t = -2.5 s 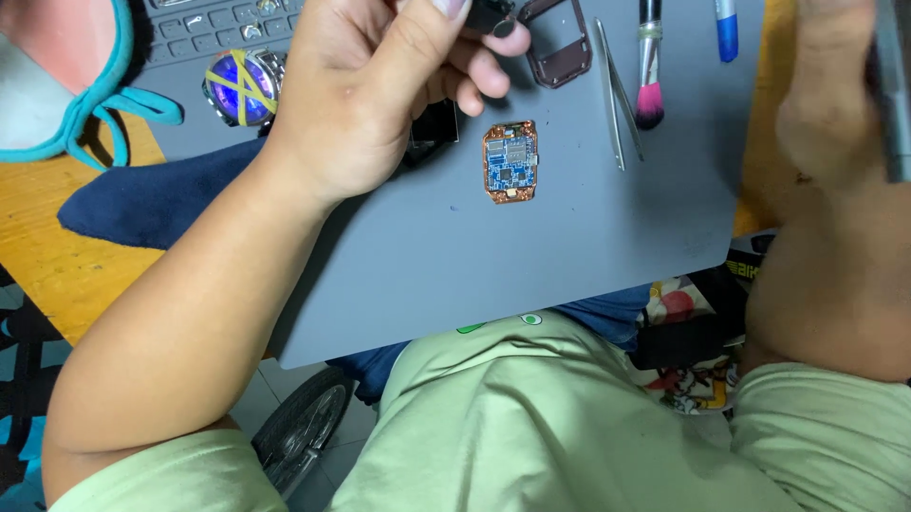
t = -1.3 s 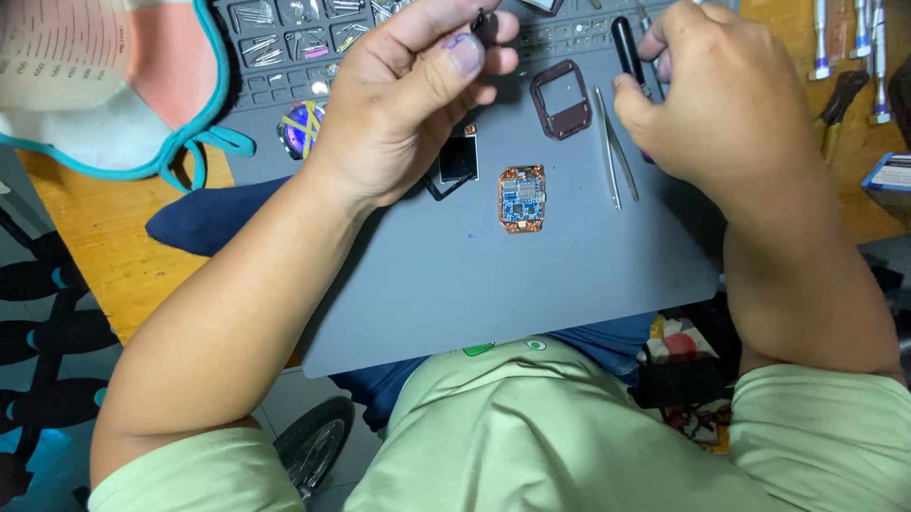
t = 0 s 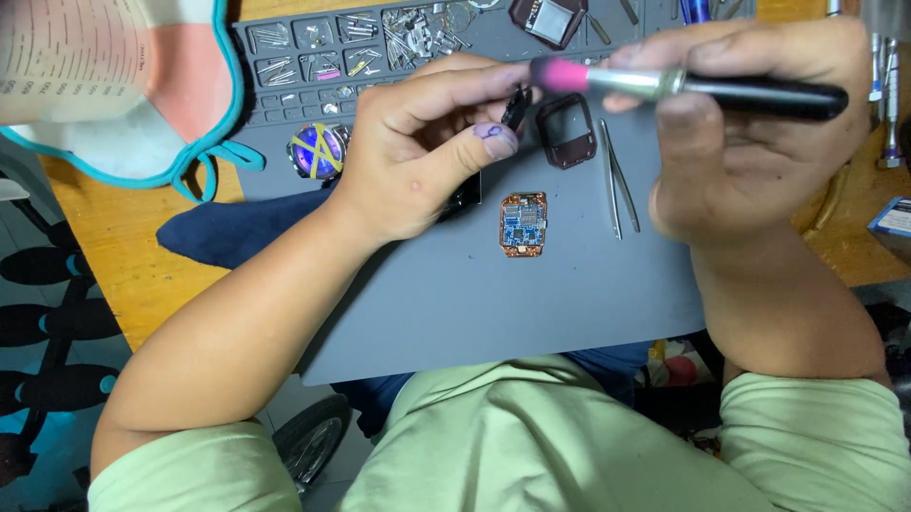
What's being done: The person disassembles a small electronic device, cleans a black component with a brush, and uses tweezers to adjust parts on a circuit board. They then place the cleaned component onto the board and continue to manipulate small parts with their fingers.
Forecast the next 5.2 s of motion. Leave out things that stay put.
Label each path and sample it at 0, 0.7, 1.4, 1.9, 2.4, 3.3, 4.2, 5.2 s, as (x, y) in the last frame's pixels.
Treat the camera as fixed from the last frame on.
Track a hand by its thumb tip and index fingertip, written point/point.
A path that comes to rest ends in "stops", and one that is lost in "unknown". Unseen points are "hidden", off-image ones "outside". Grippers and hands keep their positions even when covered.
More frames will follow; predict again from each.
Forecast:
pink-bristled brush with black handle: (686, 85) (587, 194) (704, 137) (623, 161) (629, 159) (612, 139) hidden (660, 110)
black plastic component: (517, 108) (495, 100) (519, 121) (509, 111) (517, 113) (506, 127) (541, 149) (545, 181)
left hand: (513, 138)/(521, 77) (482, 113)/(498, 64) (518, 161)/(517, 93) (511, 140)/(509, 84) (516, 149)/(497, 36) (531, 160)/(505, 58) (542, 181)/(504, 74) (467, 118)/(479, 85)
right hand: (663, 92)/(703, 56) (580, 183)/(583, 156) (670, 118)/(697, 89) (621, 150)/(642, 122) (620, 143)/(648, 120) (607, 118)/(628, 104) (624, 104)/(606, 82) (548, 196)/(533, 166)

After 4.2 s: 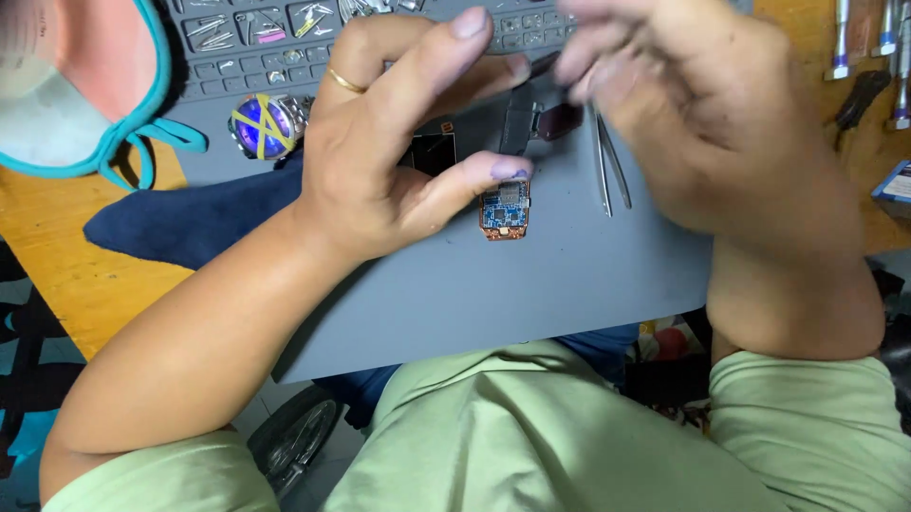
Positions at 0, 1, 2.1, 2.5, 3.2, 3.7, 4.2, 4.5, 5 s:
blue circuit board in copper frame: (504, 206) (504, 206) (519, 199) (521, 174) (519, 158) (514, 159) (517, 159) (517, 160) (512, 152)
black plastic component: (518, 121) (527, 158) (576, 98) (584, 104) (585, 193) (575, 180) (578, 137) (556, 136) hidden
left hand: (521, 159)/(468, 26) (430, 86)/(442, 44) (520, 228)/(473, 212) (480, 204)/(497, 148) (463, 161)/(454, 151) (475, 138)/(477, 127) (540, 219)/(454, 195) (514, 199)/(459, 173) (503, 192)/(512, 169)
right hand: (615, 63)/(594, 38) (530, 175)/(512, 141) (576, 112)/(553, 64) (578, 116)/(560, 69) (580, 221)/(585, 160) (564, 191)/(584, 167) (567, 143)/(581, 122) (552, 142)/(550, 119) (580, 92)/(548, 111)

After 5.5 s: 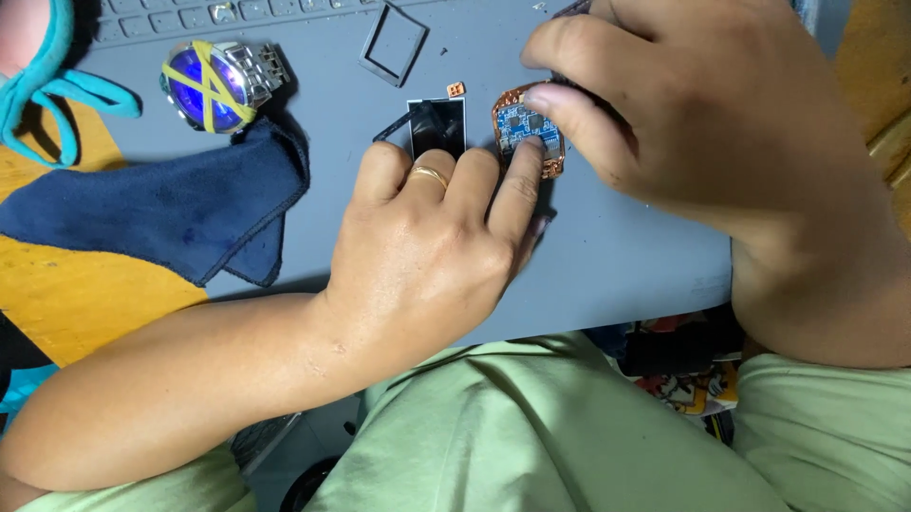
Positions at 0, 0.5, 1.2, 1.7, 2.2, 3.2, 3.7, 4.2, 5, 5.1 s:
silver tweezers: (666, 186) (666, 186) (666, 186) (666, 83) (654, 37) (587, 66) (589, 69) (594, 83) (618, 96) (601, 114)
left hand: (537, 190)/(526, 142) (506, 184)/(525, 146) (523, 191)/(526, 148) (515, 193)/(535, 145) (533, 194)/(534, 140) (509, 183)/(532, 139) (527, 189)/(530, 134) (542, 186)/(526, 135) (549, 178)/(526, 136) (545, 174)/(527, 136)
right hand: (542, 71)/(560, 61) (536, 50)/(574, 94) (741, 59)/(715, 53) (677, 106)/(691, 29) (590, 81)/(601, 53) (549, 84)/(555, 62) (557, 71)/(553, 65) (553, 77)/(563, 61) (569, 92)/(577, 66) (568, 98)/(575, 75)

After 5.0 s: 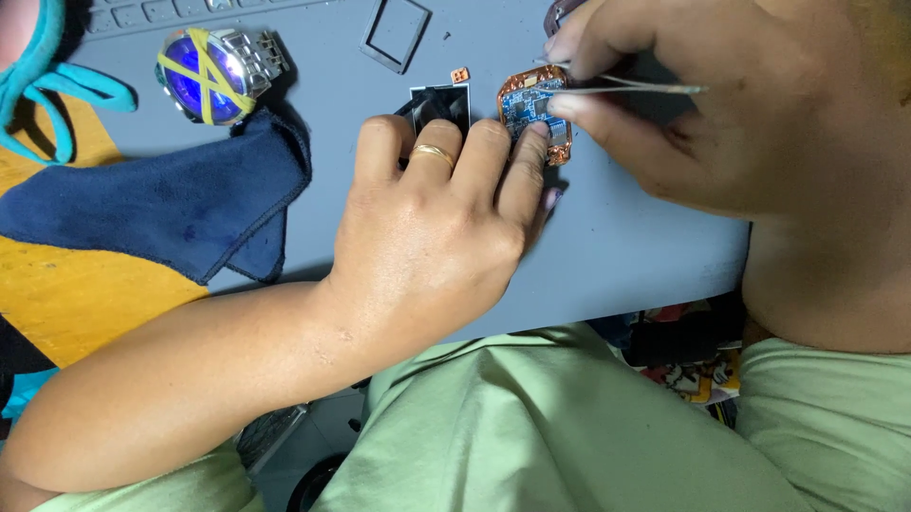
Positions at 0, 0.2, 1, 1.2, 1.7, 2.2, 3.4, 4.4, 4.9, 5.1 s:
silver tweezers: (623, 85) (607, 103) (602, 97) (602, 84) (653, 30) (599, 30) (591, 91) (595, 108) (601, 133) (589, 127)
right hand: (571, 83)/(579, 57) (570, 89)/(577, 66) (568, 82)/(568, 63) (566, 78)/(571, 59) (644, 26)/(668, 14) (571, 57)/(578, 39) (561, 82)/(571, 65) (566, 90)/(566, 88) (571, 125)/(558, 103) (564, 120)/(550, 104)

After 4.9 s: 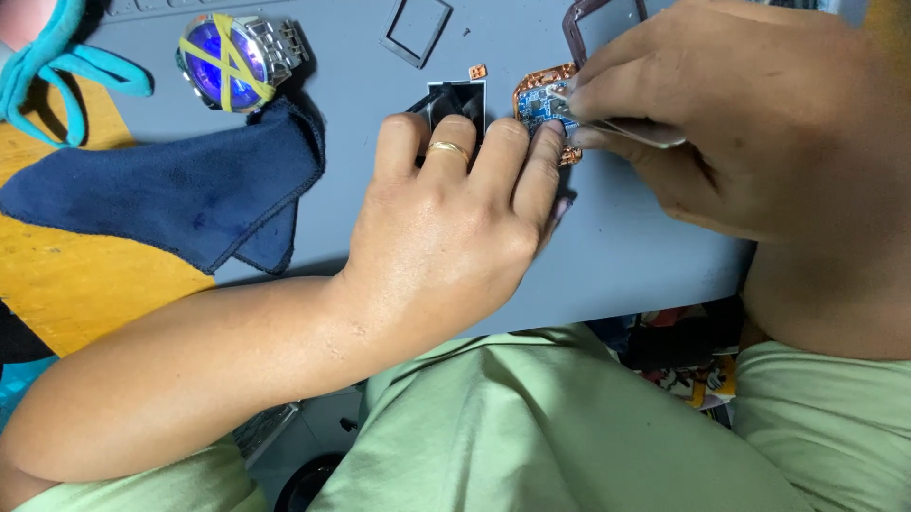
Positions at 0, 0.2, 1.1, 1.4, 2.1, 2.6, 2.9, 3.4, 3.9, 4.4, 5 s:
pink-bristled brush with black handle: hidden hidden hidden hidden outside hidden (825, 19) (750, 64) hidden (720, 171) outside
silver tweezers: (626, 131) (616, 125) (652, 109) (801, 57) (721, 187) stops
tiny electronic module: hidden hidden hidden hidden outside (525, 25) (530, 31) (538, 42) (546, 51) stops
left hand: (564, 178)/(547, 123) (559, 178)/(545, 122) (450, 77)/(428, 107) (452, 84)/(427, 94) (495, 14)/(475, 33) (495, 45)/outside (512, 67)/outside unknown
right hand: (587, 126)/(575, 104) (581, 121)/(568, 104) (586, 101)/(597, 82) outside/(805, 27) (744, 3)/outside unknown

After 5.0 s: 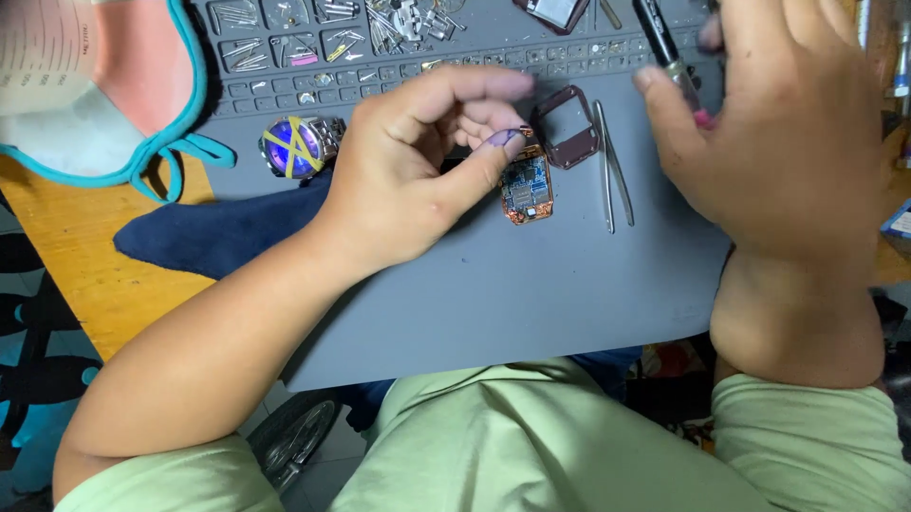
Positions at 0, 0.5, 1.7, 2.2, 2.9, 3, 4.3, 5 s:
pink-bristled brush with black handle: (672, 60) (626, 45) hidden hidden hidden hidden hidden hidden
left hand: (517, 142)/(519, 101) (518, 147)/(501, 70) (537, 213)/(527, 146) (536, 218)/(530, 148) (541, 221)/(498, 171) (543, 221)/(510, 173) (521, 208)/(510, 189) (510, 189)/(515, 191)
right hand: (648, 80)/(699, 49) (540, 115)/(534, 130) (573, 115)/(571, 122) (575, 110)/(560, 118) (572, 113)/(555, 129) (574, 115)/(554, 129) (554, 137)/(541, 134) (554, 145)/(533, 141)

